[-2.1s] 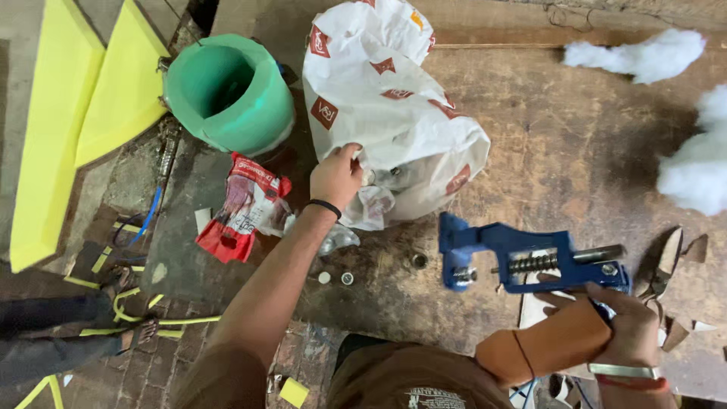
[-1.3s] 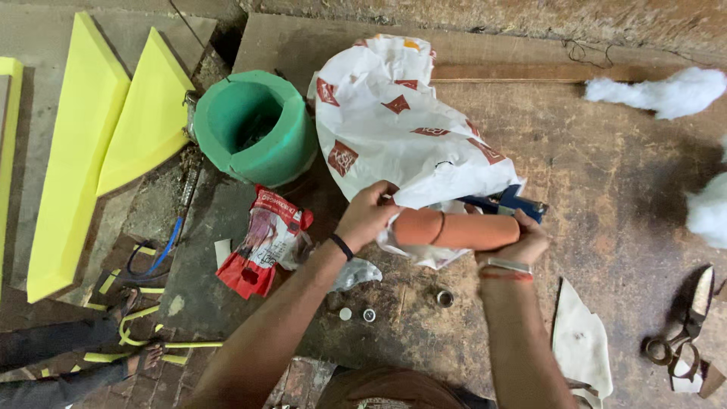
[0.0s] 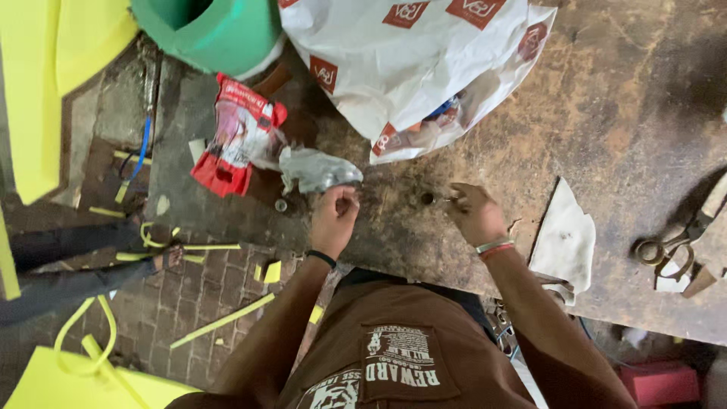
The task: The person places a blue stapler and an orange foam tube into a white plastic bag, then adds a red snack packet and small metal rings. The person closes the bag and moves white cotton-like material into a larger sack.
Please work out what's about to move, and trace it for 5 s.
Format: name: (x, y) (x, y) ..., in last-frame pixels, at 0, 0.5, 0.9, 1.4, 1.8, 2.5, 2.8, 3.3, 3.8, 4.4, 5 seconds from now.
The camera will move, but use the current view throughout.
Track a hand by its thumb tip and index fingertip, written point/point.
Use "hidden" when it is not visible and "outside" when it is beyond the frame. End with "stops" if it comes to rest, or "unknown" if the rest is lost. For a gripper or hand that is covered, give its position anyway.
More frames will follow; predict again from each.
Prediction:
red snack packet: (236, 136) (236, 136) (236, 136) (255, 120) (243, 76) (455, 217) (448, 218) (438, 208) (434, 201) (427, 195) (420, 194)
metal ring die: (427, 198) (420, 194) (424, 195) (416, 192) (439, 196) (489, 210) (490, 210) (485, 201) (473, 211) (468, 209) (485, 228)
left hand: (355, 203)/(351, 192) (361, 225)/(359, 219) (366, 207)/(363, 201) (228, 146)/(216, 155) (240, 124)/(224, 109) (432, 230)/(433, 233) (424, 244)/(428, 246) (426, 234)/(429, 236) (427, 227)/(428, 225) (420, 226)/(425, 223) (421, 248)/(435, 223)
right hand: (446, 207)/(453, 189) (419, 191)/(425, 178) (431, 191)/(437, 180) (437, 196)/(442, 183) (453, 198)/(464, 190) (474, 203)/(482, 194) (474, 201)/(476, 190) (469, 193)/(470, 180) (455, 197)/(459, 180) (455, 203)/(457, 178) (463, 218)/(464, 195)

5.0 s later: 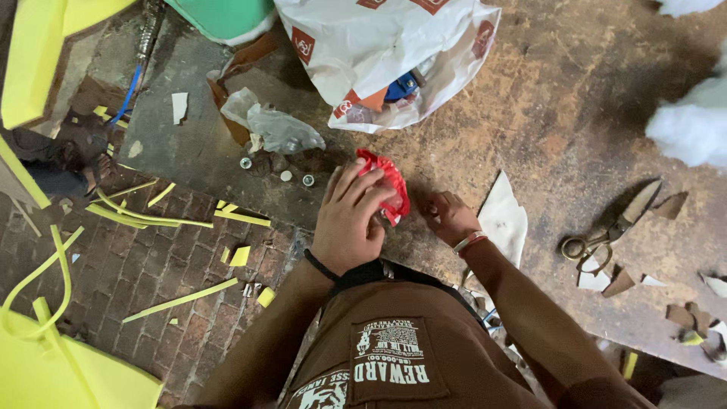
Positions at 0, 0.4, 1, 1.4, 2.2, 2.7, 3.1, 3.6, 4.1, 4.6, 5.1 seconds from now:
red snack packet: (387, 186) (445, 172) stops
metal ring die: (433, 211) (471, 217) (496, 248) (482, 232) (475, 227) (493, 233) (490, 240) (488, 241) (507, 219) (525, 213) (513, 211)
left hand: (371, 220)/(385, 196) (467, 238)/(472, 208) (496, 258)/(496, 239) (481, 243)/(482, 224) (470, 239)/(479, 218) (482, 233)/(495, 215) (504, 251)/(497, 224) (491, 237)/(492, 232) (486, 223)/(485, 199) (443, 242)/(447, 235) (449, 244)/(450, 237)
right hand: (426, 217)/(429, 196) (462, 231)/(488, 192) (501, 261)/(525, 226) (488, 239)/(489, 223) (492, 220)/(467, 219) (513, 220)/(483, 236) (507, 227)/(479, 228) (508, 225)/(480, 215) (526, 212)/(508, 207) (523, 213)/(532, 209) (501, 214)/(518, 202)

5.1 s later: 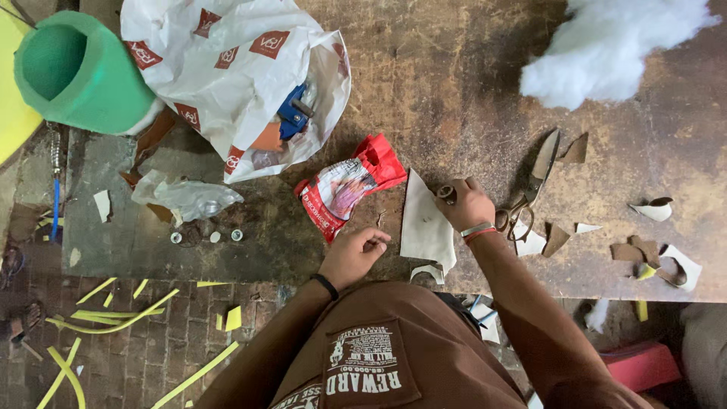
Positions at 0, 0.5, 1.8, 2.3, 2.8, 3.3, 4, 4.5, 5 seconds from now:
metal ring die: (446, 193) (467, 182) (402, 197) (407, 177) (410, 171) (419, 184) (424, 183) (397, 174) (391, 180)
brass-handled scissors: (532, 187) (532, 187) (532, 187) (535, 171) (469, 152) (468, 163) (465, 179) (523, 146) (491, 149)
left hand: (385, 246)/(386, 238) (384, 237)/(385, 228) (420, 213)/(412, 188) (415, 189)/(407, 169) (415, 177)/(412, 160) (426, 195)/(427, 175) (420, 190)/(414, 185) (406, 184)/(400, 166) (376, 173)/(394, 183)
right hand: (436, 199)/(449, 182) (450, 191)/(459, 172) (448, 201)/(438, 188) (509, 186)/(506, 180) (455, 157)/(452, 155) (448, 174)/(445, 169) (444, 188)/(444, 182) (511, 143)/(511, 138) (463, 149)/(458, 146)

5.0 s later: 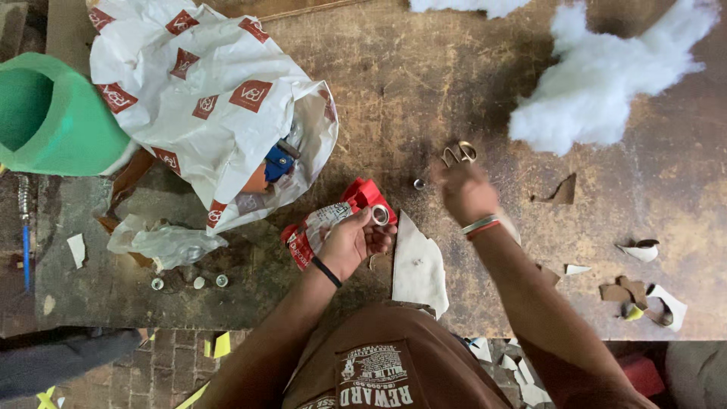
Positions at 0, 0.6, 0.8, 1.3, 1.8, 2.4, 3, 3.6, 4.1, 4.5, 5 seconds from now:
white plastic bag with red logos: (216, 111) (216, 111) (216, 111) (216, 111) (190, 94) (214, 90) (211, 95) (212, 121) stops
red snack packet: (334, 223) (334, 223) (334, 223) (334, 223) (334, 223) (334, 223) (334, 223) (334, 223) (346, 222) (328, 273) (326, 280)
metal ring die: (379, 215) (383, 212) (386, 213) (383, 216) (376, 241) (353, 235) (389, 239) (413, 248) (428, 245) (353, 268) (354, 279)
small shiny metal insert: (419, 183) (392, 212) (396, 216) (388, 215) hidden hidden hidden hidden hidden hidden hidden
dark round metal die: hidden hidden hidden hidden hidden hidden hidden (415, 255) (434, 253) (370, 281) (373, 286)
left hand: (364, 208)/(383, 217) (381, 215)/(393, 205) (388, 218)/(395, 205) (376, 223)/(389, 213) (205, 72)/(166, 24) (246, 86)/(240, 97) (265, 133)/(264, 148) (396, 215)/(393, 204) (368, 196)/(374, 190) (317, 233)/(314, 235) (328, 245)/(321, 241)
right hand: (451, 178)/(446, 175) (402, 223)/(402, 203) (403, 228)/(404, 210) (388, 243)/(391, 224) (381, 245)/(383, 242) (360, 239)/(363, 238) (396, 232)/(389, 235) (425, 233)/(413, 233) (437, 234)/(426, 225) (360, 261)/(340, 260) (361, 265)/(348, 273)

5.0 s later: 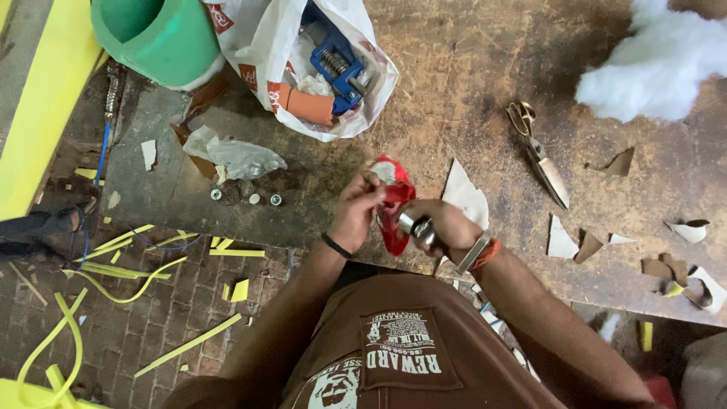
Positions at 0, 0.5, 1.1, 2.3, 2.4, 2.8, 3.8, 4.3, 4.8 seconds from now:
red snack packet: (391, 204) (383, 200) (364, 183) (346, 182) (345, 183) (324, 178) (356, 185) (356, 185) (391, 207)
metal ring die: (406, 222) (411, 207) (400, 208) hidden hidden hidden hidden hidden hidden
dark round metal die: (423, 231) (430, 216) (420, 219) hidden hidden hidden hidden hidden hidden
brown leather strip: (187, 118) (187, 118) (187, 118) (187, 118) (187, 118) (187, 118) (233, 142) (412, 132) (399, 180)
left hand: (381, 191)/(377, 185) (383, 185)/(380, 179) (365, 178)/(362, 161) (340, 178)/(340, 165) (342, 176)/(343, 165) (336, 160)/(335, 158) (284, 195)/(287, 193) (378, 156)/(380, 142) (394, 209)/(389, 197)
right hand: (416, 208)/(400, 216) (419, 195)/(404, 208) (408, 199)/(391, 205) (410, 196)/(413, 186) (394, 195)/(398, 185) (350, 182)/(353, 167) (322, 205)/(314, 168) (442, 141)/(439, 138) (382, 259)/(392, 256)

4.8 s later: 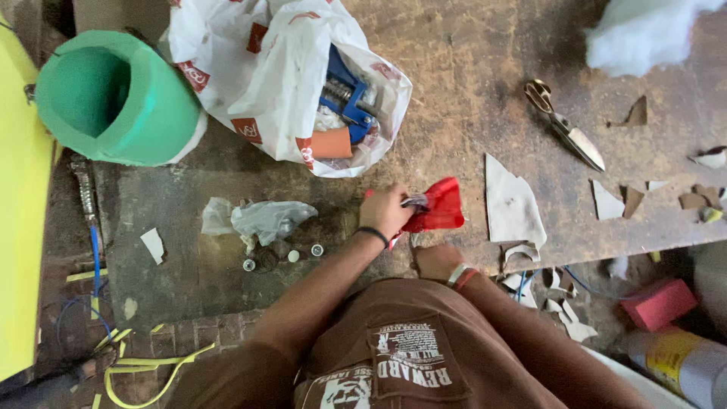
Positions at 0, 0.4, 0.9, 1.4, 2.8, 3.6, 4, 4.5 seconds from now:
white plastic bag with red logos: (292, 82) (292, 82) (292, 82) (292, 82) (292, 82) (289, 67) (295, 84) (295, 84)
red snack packet: (423, 211) (427, 239) (405, 247) (396, 250) (407, 247) (319, 99) stops
brown leather strip: (416, 179) (413, 217) (396, 207) (387, 214) (398, 222) (316, 111) stops
small clear plastic bag: (264, 219) (264, 219) (264, 219) (264, 219) (264, 219) (264, 219) (270, 205) (351, 177)
left hand: (413, 209)/(403, 198) (406, 209)/(410, 206) (388, 219)/(380, 211) (382, 230)/(379, 226) (397, 217)/(401, 215) (286, 148)/(262, 127) (286, 214)/(268, 197) (346, 180)/(346, 167)
right hand: (416, 260)/(423, 253) (418, 206)/(417, 214) (398, 233)/(393, 211) (395, 230)/(392, 212) (395, 238)/(407, 221) (377, 126)/(390, 104) (365, 212)/(367, 195) (371, 184)/(371, 161)

